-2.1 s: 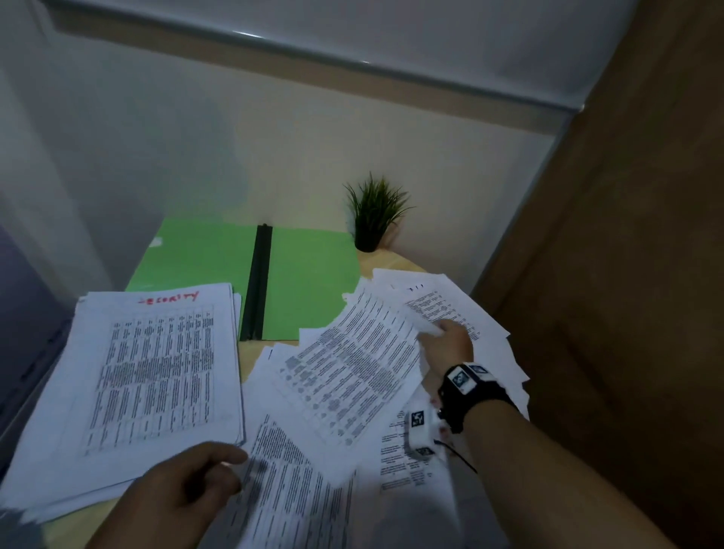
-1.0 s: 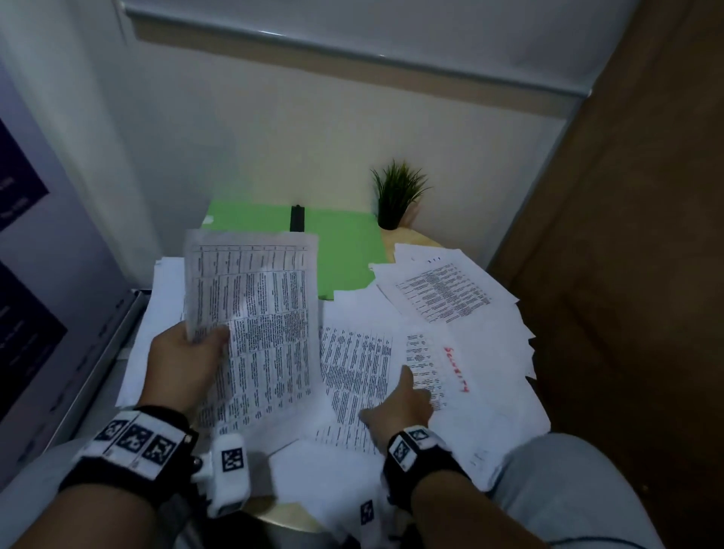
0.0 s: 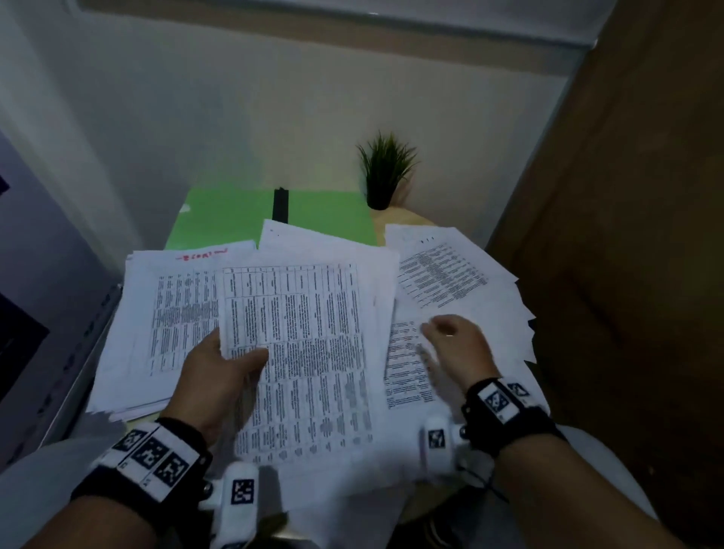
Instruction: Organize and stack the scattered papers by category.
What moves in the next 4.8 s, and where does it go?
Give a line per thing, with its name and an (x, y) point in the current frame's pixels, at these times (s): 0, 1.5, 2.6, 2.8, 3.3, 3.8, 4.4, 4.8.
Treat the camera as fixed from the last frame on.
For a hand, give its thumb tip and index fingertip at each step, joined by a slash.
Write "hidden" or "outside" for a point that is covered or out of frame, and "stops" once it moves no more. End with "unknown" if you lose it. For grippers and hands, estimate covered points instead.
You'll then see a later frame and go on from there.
printed table sheet: (300, 362) (279, 316) hidden hidden hidden hidden hidden hidden
printed table sheet: (334, 251) (327, 227) (278, 120) (260, 111) (322, 314) (328, 347) (327, 234) (324, 131)
sheets with red Security heading: (413, 368) (344, 376) (332, 263) (312, 256) (321, 453) (319, 497) (319, 423) (329, 305)
left hand: (266, 348)/(255, 331) (267, 332)/(278, 331) (270, 316)/(281, 298) (266, 296)/(264, 288) (259, 324)/(269, 315) (284, 416)/(278, 376) (267, 329)/(273, 328) (238, 277)/(239, 245)
right hand: (420, 326)/(428, 323) (396, 298)/(411, 308) (405, 268)/(432, 226) (402, 280)/(398, 258) (383, 331)/(370, 322) (354, 406)/(370, 373) (383, 347)/(382, 317) (403, 286)/(405, 256)

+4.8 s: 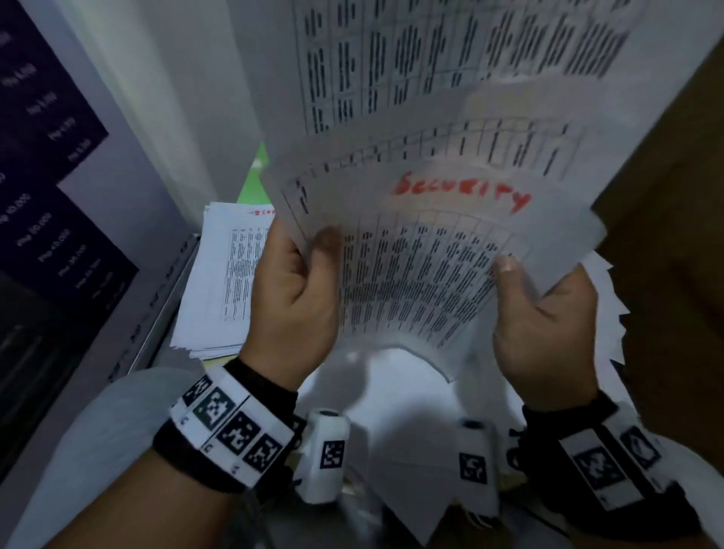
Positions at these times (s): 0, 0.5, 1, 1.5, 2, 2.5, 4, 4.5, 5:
sheets with red Security heading: (419, 272) (416, 262) (398, 297) (271, 258) (264, 273) (249, 277) stops
sheet marked Security and IT Logs: hidden hidden hidden (381, 373) (381, 373) (381, 373) (410, 316) (388, 294) (307, 279)
left hand: (325, 232)/(329, 197) (352, 319)/(354, 290) (342, 324)/(349, 318) (207, 288)/(211, 256) (208, 289)/(203, 272) (321, 319)/(333, 312) (317, 286)/(262, 247) (363, 314)/(304, 248) (254, 289)/(267, 288)
right hand: (503, 259)/(510, 225) (438, 338)/(448, 307) (448, 346)/(437, 328) (472, 344)/(465, 339) (455, 365)/(488, 320) (447, 385)/(488, 335) (513, 316)/(497, 324) (443, 354)/(431, 332) (431, 443)/(441, 368)

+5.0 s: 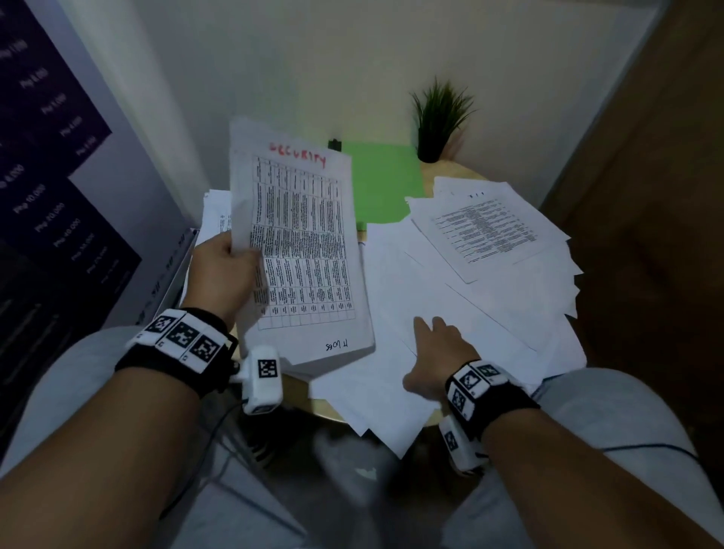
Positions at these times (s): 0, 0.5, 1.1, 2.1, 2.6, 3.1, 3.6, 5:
sheet marked Security and IT Logs: (300, 249) (301, 255) (297, 210) hidden hidden hidden hidden hidden
sheet with red Security heading: (407, 328) (408, 290) (382, 253) (290, 239) (223, 198) (322, 170) hidden hidden
sheets with red Security heading: hidden (391, 349) hidden (383, 317) (379, 298) (409, 270) (376, 264) (263, 209)
left hand: (256, 246)/(267, 244) (256, 253)/(267, 245) (320, 252)/(326, 247) (243, 243)/(241, 225) (182, 233)/(188, 223) (317, 258)/(333, 244) (323, 272)/(328, 265) (205, 262)/(209, 247)
right hand: (411, 379)/(419, 320) (449, 318)/(437, 320) (433, 283)/(431, 287) (384, 372)/(364, 340) (453, 279)/(434, 271) (459, 261)/(453, 266) (431, 269)/(425, 264) (430, 325)/(423, 322)

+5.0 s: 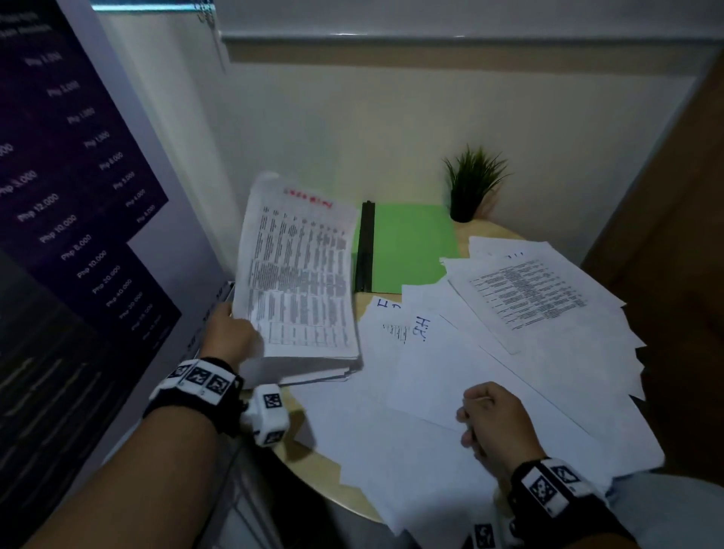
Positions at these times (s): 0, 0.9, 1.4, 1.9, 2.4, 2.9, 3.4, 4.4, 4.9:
sheets with red Security heading: (300, 277) (268, 315) stops
sheet with blue H.R. heading: (475, 379) (482, 386) (456, 409) (447, 450) (350, 351) (350, 354) (387, 363) (297, 432) (272, 409)
printed table sheet: (419, 453) (419, 453) (419, 453) (420, 451) (421, 450) (440, 419) (473, 284) (327, 319) (293, 307)
printed table sheets: hidden hidden hidden hidden hidden hidden hidden (422, 384) (415, 431)
left hand: (240, 330)/(246, 314) (323, 337)/(333, 331) (346, 369)/(349, 358) (377, 369)/(376, 353) (294, 336)/(300, 330) (293, 337)/(299, 326) (323, 335)/(331, 315) (299, 324)/(297, 306) (262, 317)/(260, 296)
right hand: (473, 407)/(465, 404) (453, 430)/(453, 374) (469, 397)/(459, 404) (468, 357)/(465, 346) (433, 422)/(468, 364) (467, 390)/(470, 389) (469, 344)/(479, 346) (431, 493)/(397, 413) (452, 391)/(454, 424)

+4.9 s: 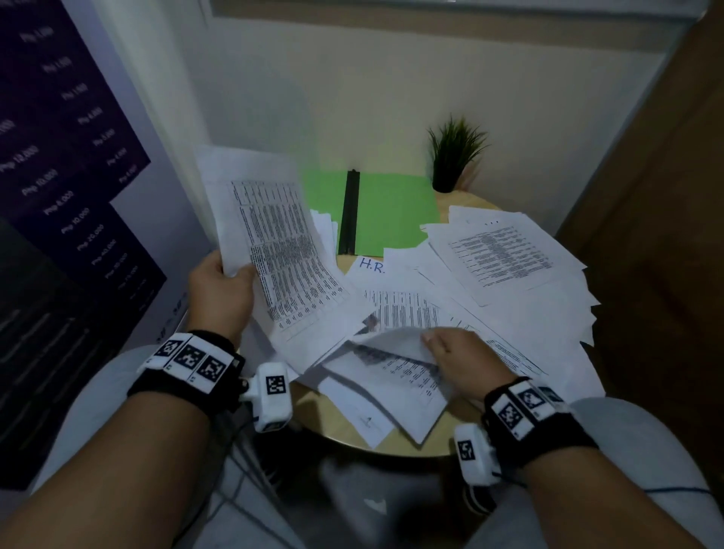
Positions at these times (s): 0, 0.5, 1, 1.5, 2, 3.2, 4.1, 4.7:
sheet with blue H.R. heading: (262, 328) (330, 386) hidden hidden hidden hidden hidden hidden
printed table sheet: (281, 255) (336, 283) hidden hidden hidden hidden hidden hidden
printed table sheets: (390, 368) (472, 249) (361, 327) (387, 263) (387, 253) (399, 249) (294, 249) (275, 281)
printed table sheet: hidden (407, 402) (407, 402) (407, 402) (407, 402) (407, 402) (407, 402) (412, 347)
left hand: (251, 263)/(248, 244) (291, 275)/(295, 260) (347, 302)/(344, 315) (330, 299)/(335, 299) (336, 279)/(333, 249) (339, 298)/(339, 280) (231, 286)/(234, 270) (297, 276)/(309, 266)
right hand: (424, 333)/(426, 361) (518, 265)/(501, 252) (383, 372)/(367, 386) (497, 274)/(447, 271) (457, 274)/(450, 253) (430, 320)/(430, 302) (435, 344)/(430, 345) (389, 452)/(393, 365)

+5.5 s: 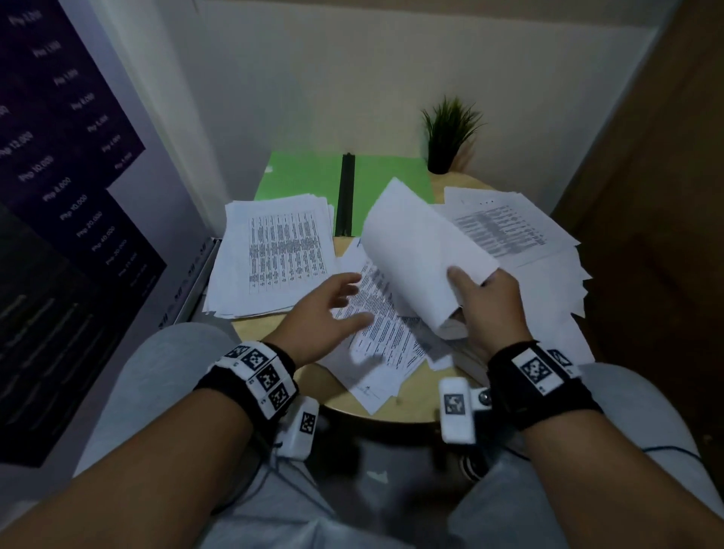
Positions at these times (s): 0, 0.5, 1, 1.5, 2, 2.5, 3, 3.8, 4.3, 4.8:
printed table sheet: (424, 255) (348, 261) (284, 247) (243, 221) (378, 214) (344, 144) (237, 132) (319, 65) (349, 126) hidden
sheet with blue H.R. heading: (379, 323) (381, 323) (383, 324) (410, 273) (405, 243) (346, 271) (272, 248) (289, 202) (342, 164) (317, 151)
signed sheet marked H.R.: (373, 391) (373, 391) (373, 391) (373, 391) (373, 391) (373, 391) (374, 334) (430, 245) (366, 260) (346, 267)
left hand: (372, 313)/(360, 274) (307, 280)/(316, 277) (251, 265)/(257, 261) (211, 245)/(215, 237) (353, 275)/(364, 251) (304, 253)/(309, 262) (240, 236)/(246, 244) (267, 223)/(277, 244) (360, 267)/(359, 253) (299, 241)/(306, 232)
right hand: (450, 269)/(449, 270) (380, 320)/(381, 299) (389, 380)/(380, 361) (477, 279)/(465, 291) (429, 244)/(412, 256) (384, 328)/(377, 323) (377, 413)/(360, 371) (520, 209)/(513, 179) (408, 220)/(371, 212) (412, 297)/(411, 279)

